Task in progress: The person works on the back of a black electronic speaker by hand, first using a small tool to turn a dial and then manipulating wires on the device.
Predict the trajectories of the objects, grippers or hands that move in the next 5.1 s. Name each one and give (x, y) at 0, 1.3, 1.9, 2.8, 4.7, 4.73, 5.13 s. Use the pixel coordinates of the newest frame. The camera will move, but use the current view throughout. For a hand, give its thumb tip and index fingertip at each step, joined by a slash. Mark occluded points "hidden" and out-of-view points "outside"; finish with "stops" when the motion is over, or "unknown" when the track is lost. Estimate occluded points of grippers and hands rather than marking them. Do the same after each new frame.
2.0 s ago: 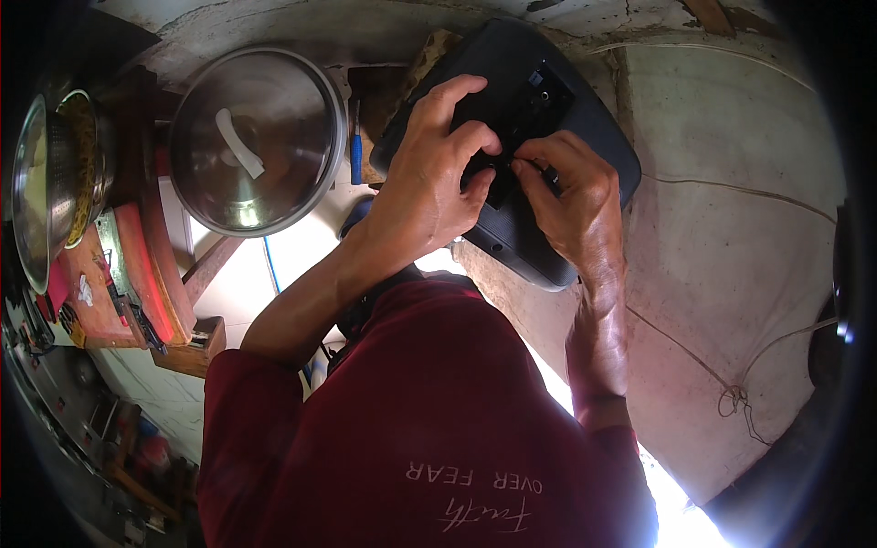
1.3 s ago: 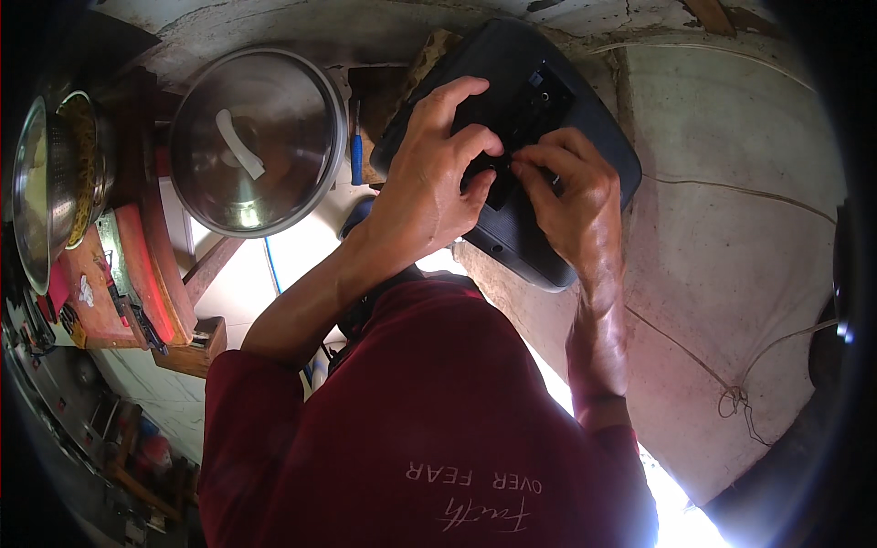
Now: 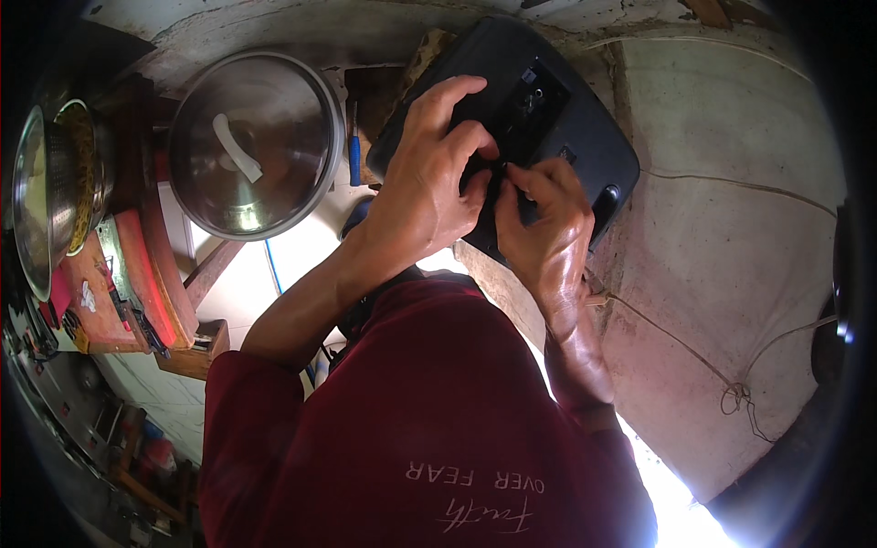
left hand: (483, 173)/(486, 157) (443, 164)/(471, 125) (448, 161)/(469, 133) (450, 161)/(471, 134) (448, 164)/(481, 147) (448, 165)/(482, 147) (457, 162)/(478, 146)
right hand: (510, 183)/(510, 167) (494, 178)/(505, 171) (498, 171)/(506, 177) (501, 171)/(510, 176) (521, 173)/(526, 162) stops

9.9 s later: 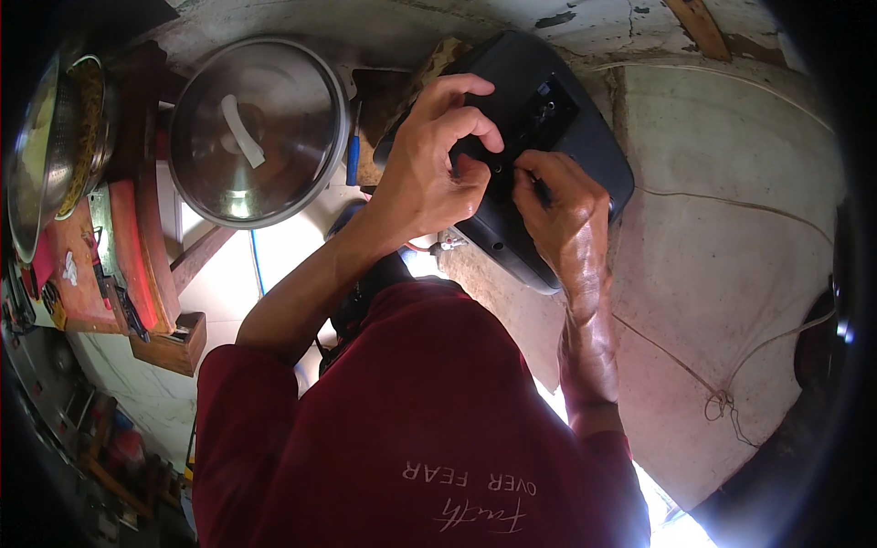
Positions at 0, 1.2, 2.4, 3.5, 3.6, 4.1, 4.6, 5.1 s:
thin black wire: (513, 166) (513, 166) (519, 166) (514, 162) (514, 162) (518, 163) (532, 164) (524, 156)
left hand: (459, 161)/(494, 148) (460, 151)/(490, 141) (462, 147)/(487, 138) (463, 148)/(488, 140) (464, 148)/(488, 140) (470, 150)/(494, 144) (512, 167)/(513, 156) (505, 173)/(512, 149)
right hand: (523, 176)/(522, 162) (525, 173)/(524, 160) (527, 175)/(531, 168) (518, 172)/(523, 166) (517, 172)/(523, 166) (525, 177)/(529, 157) (547, 181)/(551, 161) (536, 171)/(539, 157)

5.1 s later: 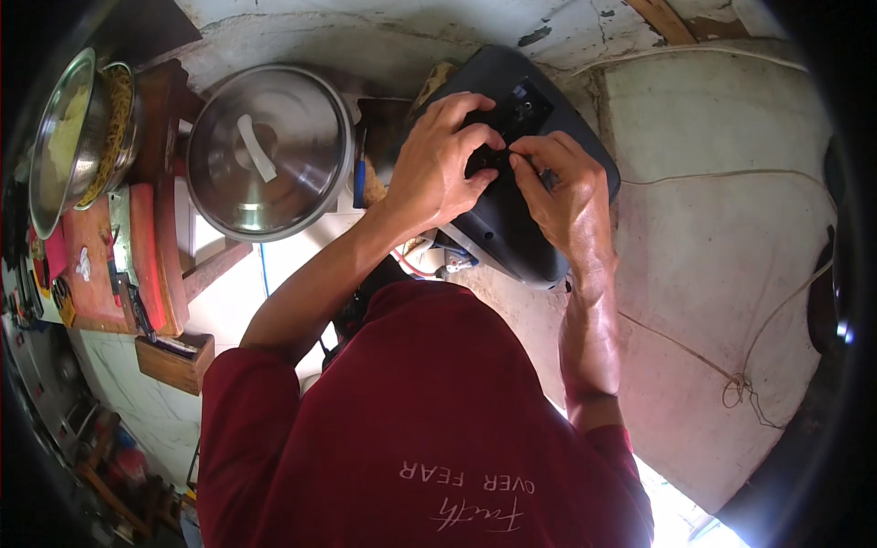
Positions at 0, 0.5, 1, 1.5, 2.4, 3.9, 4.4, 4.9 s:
thin black wire: (507, 151) (502, 163) (495, 156) (496, 159) (491, 162) (492, 152) (489, 143) (489, 145)
left hand: (493, 171)/(496, 147) (493, 167)/(490, 155) (486, 168)/(489, 149) (483, 168)/(487, 141) (476, 170)/(491, 131) (473, 165)/(484, 137) unknown
right hand: (518, 161)/(519, 148) (511, 173)/(513, 157) (503, 165)/(504, 156) (505, 170)/(506, 157) (498, 175)/(500, 157) (503, 158)/(505, 149) (501, 149)/(503, 142) (501, 152)/(499, 142)

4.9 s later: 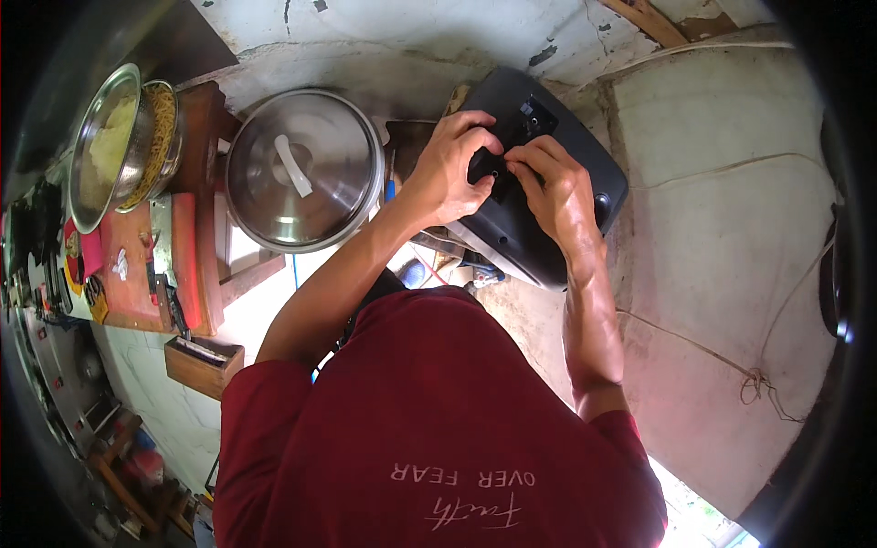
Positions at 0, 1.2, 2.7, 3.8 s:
thin black wire: (503, 159) (508, 164) (514, 170) (517, 176)
left hand: (489, 177)/(496, 151) (491, 184)/(498, 159) (505, 185)/(506, 166) (505, 183)/(506, 171)
right hand: (513, 165)/(511, 156) (523, 169)/(516, 154) (525, 176)/(523, 164) (529, 189)/(528, 175)

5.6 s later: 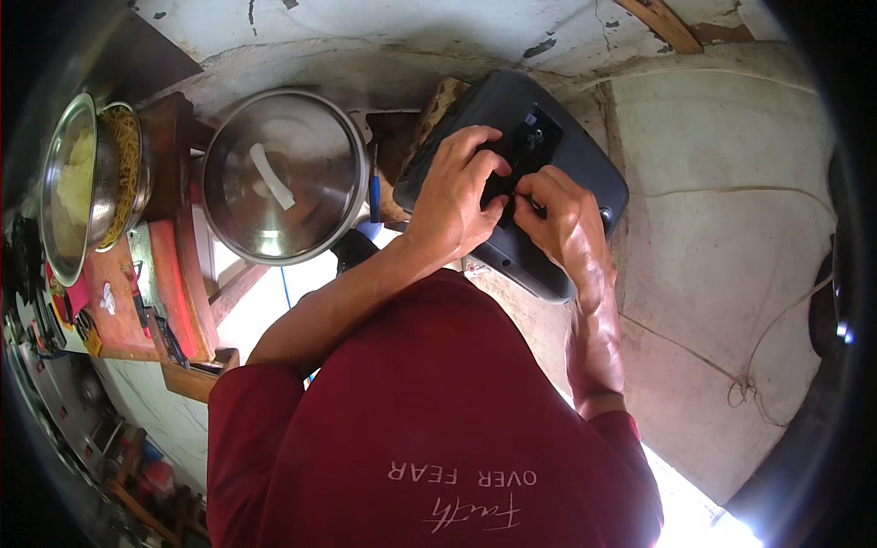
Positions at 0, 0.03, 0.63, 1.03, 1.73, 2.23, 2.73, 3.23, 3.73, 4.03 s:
left hand: (501, 198)/(505, 172) (502, 199)/(505, 172) (504, 197)/(508, 170) (502, 197)/(507, 171) (504, 198)/(509, 170) (502, 198)/(508, 170) (502, 198)/(506, 172) (505, 198)/(508, 175) (508, 199)/(507, 191) (509, 202)/(511, 182)

